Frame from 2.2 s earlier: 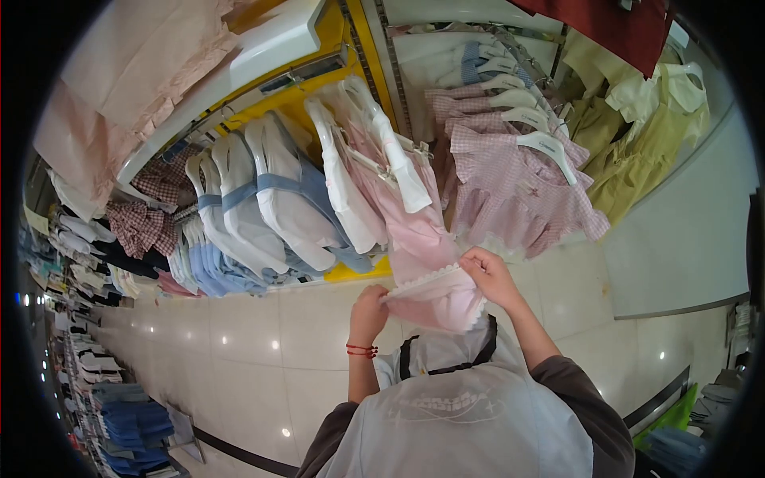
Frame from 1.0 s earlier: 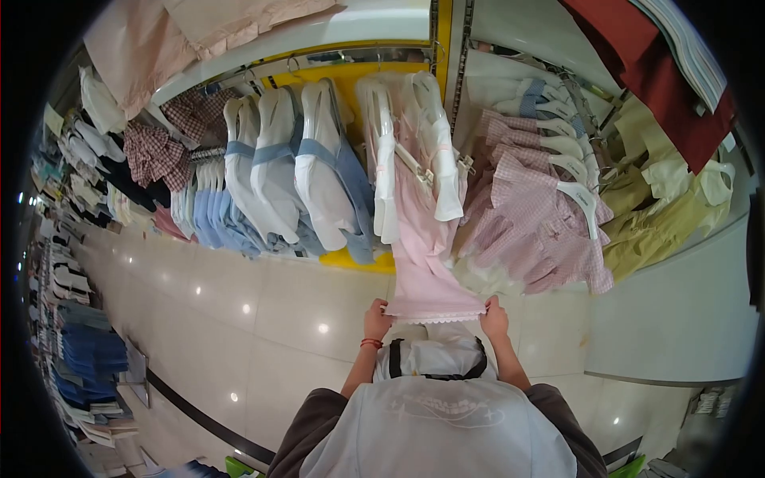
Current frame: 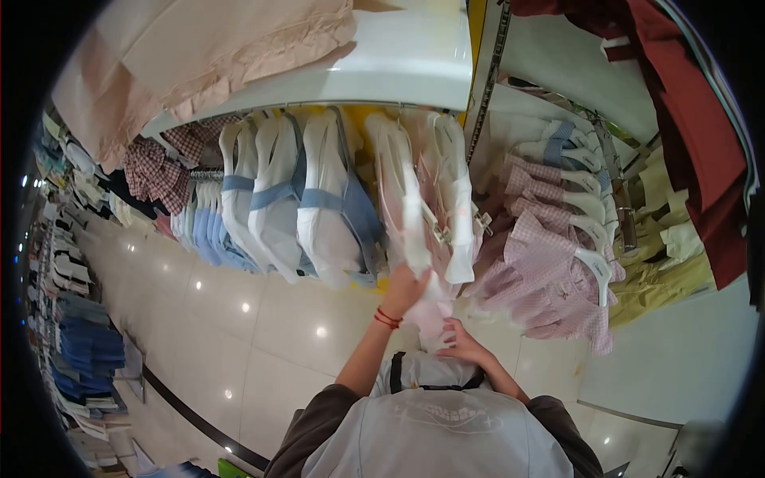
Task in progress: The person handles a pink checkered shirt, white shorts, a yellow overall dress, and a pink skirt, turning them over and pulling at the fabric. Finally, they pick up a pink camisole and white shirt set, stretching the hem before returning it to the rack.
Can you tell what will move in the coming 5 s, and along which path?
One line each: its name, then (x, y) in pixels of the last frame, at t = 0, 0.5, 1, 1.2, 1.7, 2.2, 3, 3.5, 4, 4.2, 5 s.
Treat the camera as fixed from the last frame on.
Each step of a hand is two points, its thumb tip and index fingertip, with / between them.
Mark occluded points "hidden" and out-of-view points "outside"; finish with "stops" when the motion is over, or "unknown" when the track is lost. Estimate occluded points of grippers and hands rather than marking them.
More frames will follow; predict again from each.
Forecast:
pink camisole and white shirt set on hanger: (409, 225) (412, 222) (418, 260) (419, 261) (401, 264) (390, 269) (385, 271) (367, 252) (371, 251) (373, 248) (379, 244)
left hand: (430, 273)/(420, 261) (439, 306)/(443, 283) (378, 274)/(382, 248) (381, 303)/(392, 296) (334, 309)/(341, 305) (310, 294)/(318, 290) (302, 303)/(306, 290) (319, 328)/(328, 311) (291, 285)/(301, 285) (298, 283)/(308, 287) (274, 247)/(294, 250)
right hand: (439, 349)/(446, 322) (431, 285)/(443, 265) (418, 322)/(433, 315) (424, 331)/(442, 324) (428, 335)/(431, 333) (436, 346)/(436, 342) (432, 349)/(436, 344) (332, 334)/(339, 319) (337, 317)/(340, 308) (361, 308)/(362, 302) (433, 328)/(436, 328)

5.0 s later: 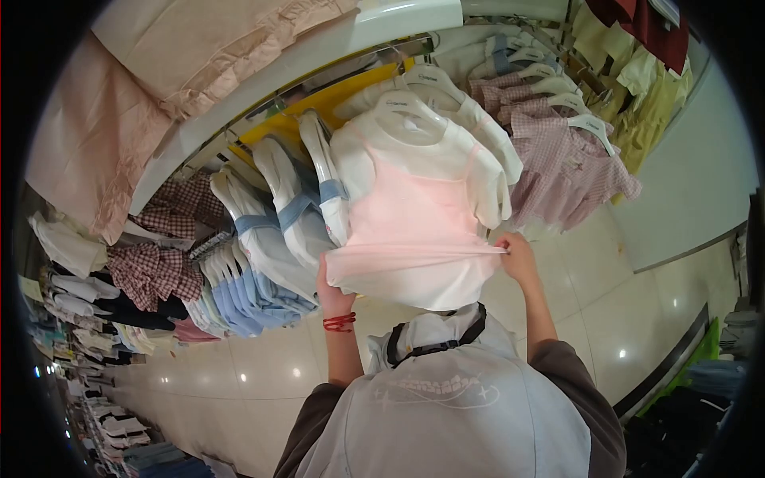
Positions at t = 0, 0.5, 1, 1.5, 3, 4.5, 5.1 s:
pink camisole and white shirt set on hanger: (416, 200) (403, 200) (411, 208) (413, 214) (426, 212) (419, 210) (419, 221)
left hand: (322, 256)/(343, 248) (359, 272)/(366, 273) (344, 286)/(356, 290) (312, 272)/(324, 271) (343, 281)/(351, 279) (387, 281)/(410, 274) (389, 299)/(382, 289)
right hand: (501, 248)/(503, 246) (473, 272)/(477, 259) (443, 279)/(440, 270) (472, 285)/(472, 285) (503, 273)/(499, 276) (450, 285)/(449, 273) (439, 290)/(421, 296)

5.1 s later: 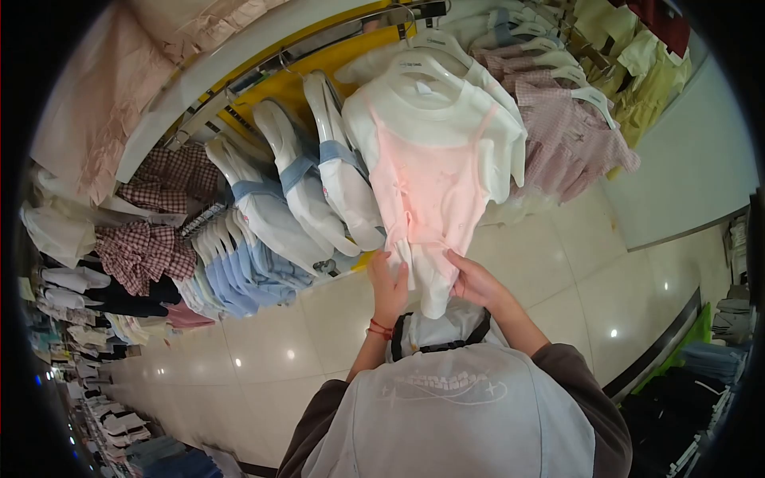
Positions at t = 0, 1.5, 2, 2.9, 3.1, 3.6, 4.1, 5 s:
pink camisole and white shirt set on hanger: (428, 182) (421, 181) (420, 177) (409, 177) (406, 175) (424, 162) (429, 167) (429, 171)
left hand: (397, 264)/(389, 253) (428, 288)/(422, 273) (411, 271)/(409, 268) (404, 260)/(401, 260) (409, 262)/(400, 255) (432, 295)/(433, 283) (402, 210)/(410, 206) (429, 271)/(424, 237)
right hand: (451, 251)/(431, 259) (456, 270)/(451, 278) (448, 270)/(452, 248) (425, 278)/(426, 256) (425, 279)/(422, 266) (458, 271)/(447, 264) (482, 291)/(484, 287) (450, 244)/(441, 256)

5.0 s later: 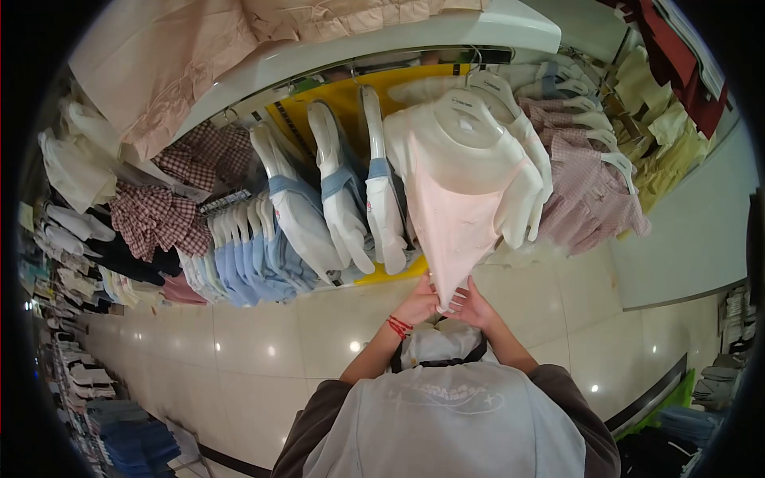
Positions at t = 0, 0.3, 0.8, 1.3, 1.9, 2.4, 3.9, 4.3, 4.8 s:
left hand: (442, 300)/(442, 267) (430, 279)/(436, 269) (438, 282)/(434, 288) (422, 265)/(426, 261) (439, 276)/(431, 258) (439, 288)/(434, 266) (390, 265)/(384, 263) (397, 271)/(402, 267) (433, 222)/(428, 213)
right hand: (465, 278)/(453, 288) (496, 263)/(482, 265) (508, 267)/(495, 259) (500, 284)/(489, 277) (500, 279)/(490, 271) (475, 248)/(466, 240) (529, 279)/(523, 279) (524, 281)/(519, 281) (502, 292)/(499, 300)

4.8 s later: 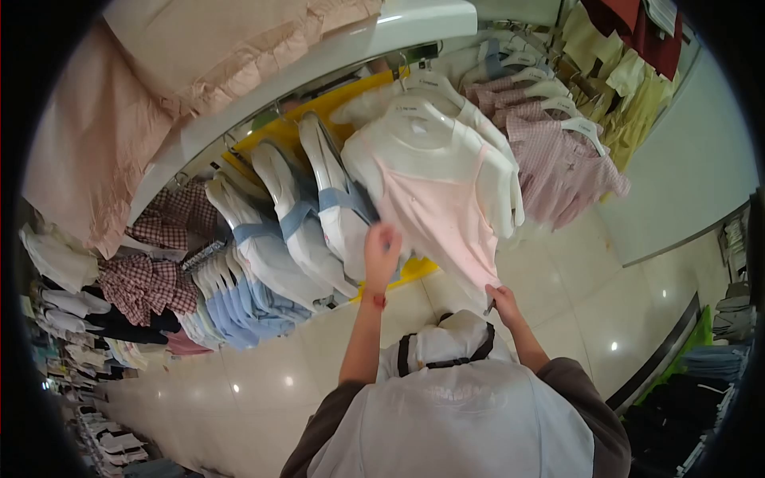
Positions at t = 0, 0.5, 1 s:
pink camisole and white shirt set on hanger: (434, 201) (450, 200) (431, 191)
left hand: (398, 236)/(392, 228) (423, 128)/(416, 121) (388, 153)/(386, 155)
right hand: (489, 285)/(488, 293) (495, 290)/(491, 294) (476, 267)/(474, 262)

